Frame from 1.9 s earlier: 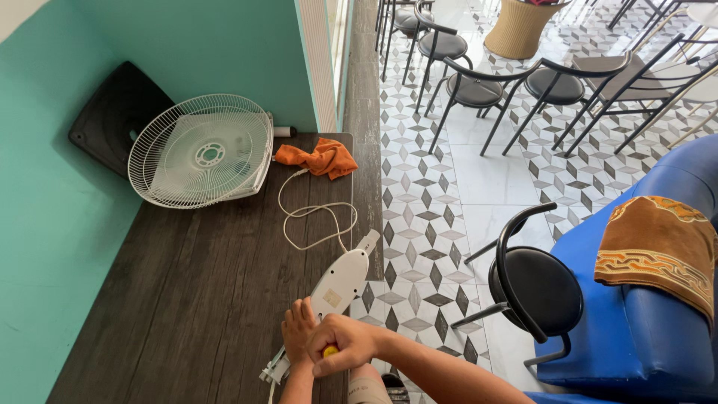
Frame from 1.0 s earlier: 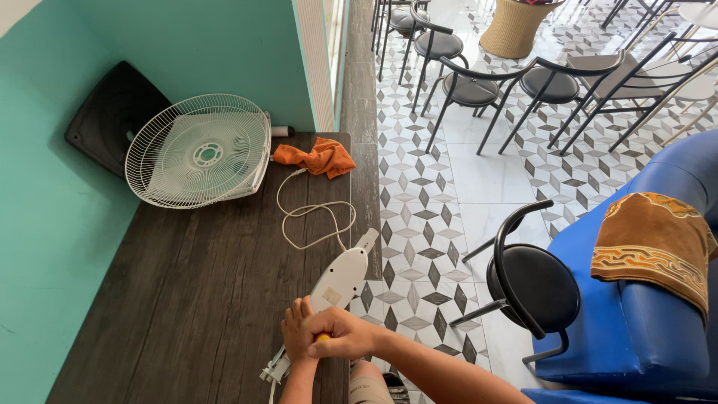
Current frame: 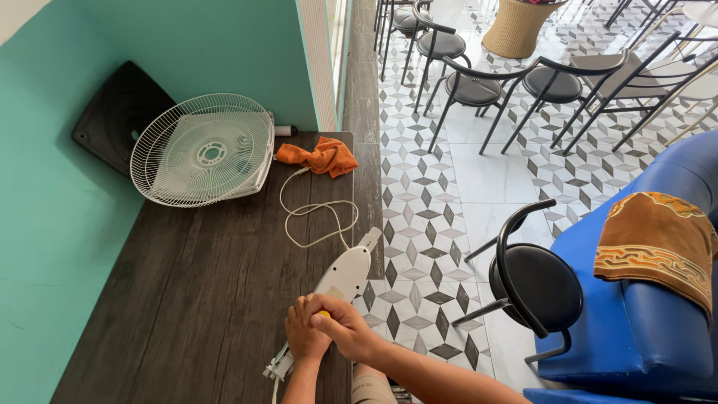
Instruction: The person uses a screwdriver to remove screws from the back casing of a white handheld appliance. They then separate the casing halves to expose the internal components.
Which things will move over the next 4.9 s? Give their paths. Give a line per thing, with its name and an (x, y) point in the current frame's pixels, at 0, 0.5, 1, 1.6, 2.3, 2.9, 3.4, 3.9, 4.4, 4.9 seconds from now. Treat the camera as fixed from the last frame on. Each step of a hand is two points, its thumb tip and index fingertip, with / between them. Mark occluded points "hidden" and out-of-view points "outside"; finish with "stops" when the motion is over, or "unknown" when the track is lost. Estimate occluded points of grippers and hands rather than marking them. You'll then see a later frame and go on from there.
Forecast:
red and yellow screwdriver: (323, 315) (326, 310) (325, 335) (328, 332) (326, 317) (328, 339) (327, 347) (322, 309) (319, 323) (328, 336)
right hand: (314, 322)/(313, 328) (317, 322)/(315, 319) (316, 349)/(318, 346) (319, 346)/(322, 345) (319, 326)/(319, 326) (320, 358)/(328, 354) (316, 365)/(332, 359) (312, 311)/(310, 315) (310, 334)/(309, 329) (322, 352)/(329, 348)

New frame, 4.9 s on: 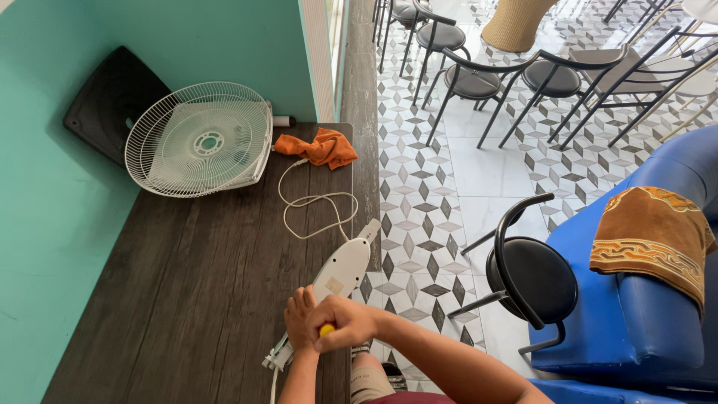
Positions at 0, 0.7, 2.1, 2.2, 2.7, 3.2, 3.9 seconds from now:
red and yellow screwdriver: (325, 330) (320, 320) (315, 300) (322, 293) (321, 319) (325, 347) (320, 342)
right hand: (320, 346)/(326, 342) (314, 333)/(317, 332) (305, 315)/(303, 309) (311, 301)/(308, 299) (309, 336)/(313, 331) (317, 369)/(328, 359) (310, 371)/(320, 356)

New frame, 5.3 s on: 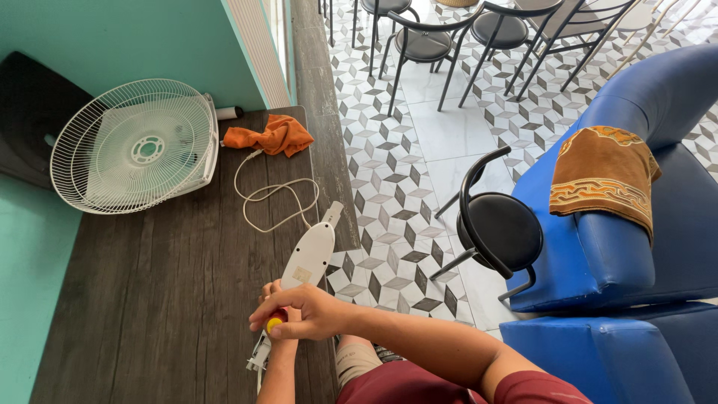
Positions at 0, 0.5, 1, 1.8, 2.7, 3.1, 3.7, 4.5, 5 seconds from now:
left hand: (301, 294)/(280, 283) (305, 292)/(294, 288) (291, 295)/(279, 295) (310, 295)/(291, 289) (306, 298)/(282, 290) stops
right hand: (275, 333)/(261, 324) (268, 349)/(273, 317) (271, 333)/(268, 316) (263, 351)/(258, 328) (264, 353)/(255, 336) (268, 338)/(255, 322) (266, 349)/(253, 331) (277, 325)/(263, 308) (277, 318)/(268, 302)

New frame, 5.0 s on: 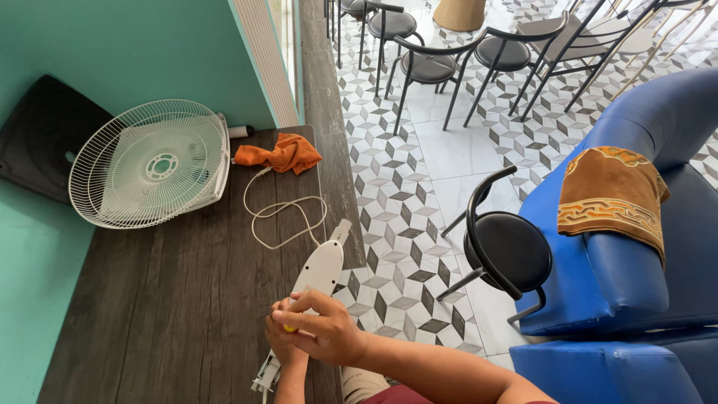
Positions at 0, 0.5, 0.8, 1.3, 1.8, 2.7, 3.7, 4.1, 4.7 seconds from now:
red and yellow screwdriver: (289, 325) (288, 338) (285, 334) (291, 321) (297, 301) (335, 290) (315, 298) stops
white fan body casing with cord: (311, 290) (308, 290) (305, 294) (305, 292) (299, 289) (300, 328) (296, 323) stops
left hand: (306, 308)/(290, 302) (303, 307)/(288, 301) (301, 310)/(284, 302) (297, 310)/(281, 299) (304, 317)/(275, 300) (297, 352)/(275, 331) (292, 347)/(272, 325) stops
right hand: (284, 332)/(276, 315) (278, 343)/(270, 332) (284, 340)/(267, 324) (295, 328)/(273, 316) (292, 311)/(282, 289) (347, 288)/(346, 274) (322, 305)/(313, 294) (318, 314)/(315, 300) (322, 308)/(318, 295)

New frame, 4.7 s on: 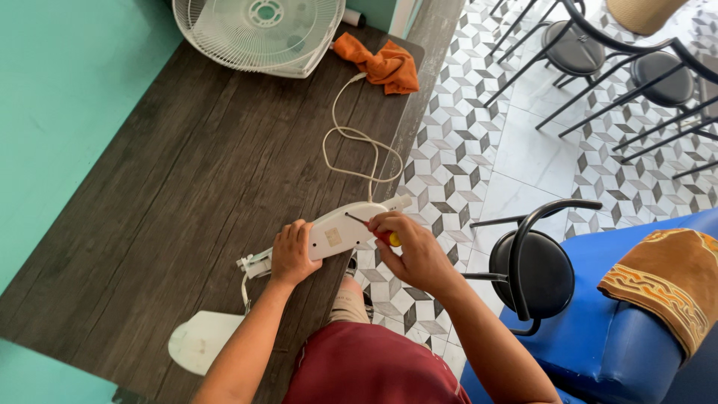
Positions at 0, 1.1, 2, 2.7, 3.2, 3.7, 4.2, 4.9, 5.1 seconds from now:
red and yellow screwdriver: (377, 231) (377, 216) (381, 214) (412, 232) (401, 239) (395, 247) (390, 247) (389, 244) (387, 240)
right hand: (377, 241)/(382, 228) (364, 235)/(369, 220) (370, 224)/(373, 204) (411, 236)/(423, 218) (401, 246)/(409, 227) (398, 258)/(390, 237) (375, 259)/(381, 238) (372, 248)/(380, 232) (379, 245)/(381, 223)

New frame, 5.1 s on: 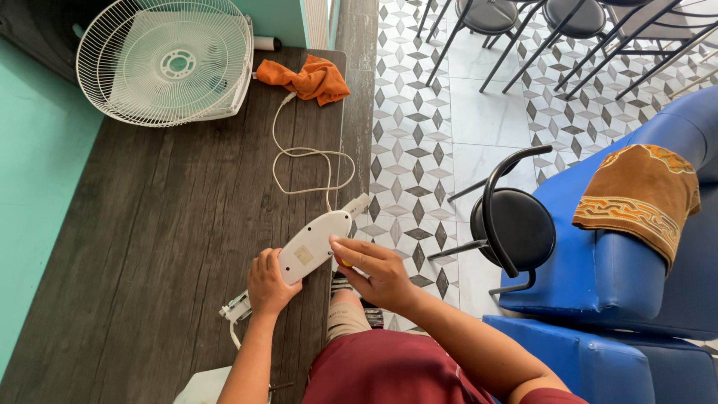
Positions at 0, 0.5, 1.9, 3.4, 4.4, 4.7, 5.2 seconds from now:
red and yellow screwdriver: (344, 260) (345, 260) (337, 263) (349, 263) (367, 248) (384, 250) (383, 239)
left hand: (298, 278)/(279, 250) (299, 277)/(280, 249) (289, 280)/(271, 256) (288, 286)/(270, 260) (288, 284)/(269, 256) stops
right hand: (340, 267)/(332, 247) (338, 264)/(332, 246) (344, 269)/(335, 250) (356, 268)/(354, 241) (397, 256)/(390, 251) (389, 251)/(383, 237) (386, 241)/(390, 221)

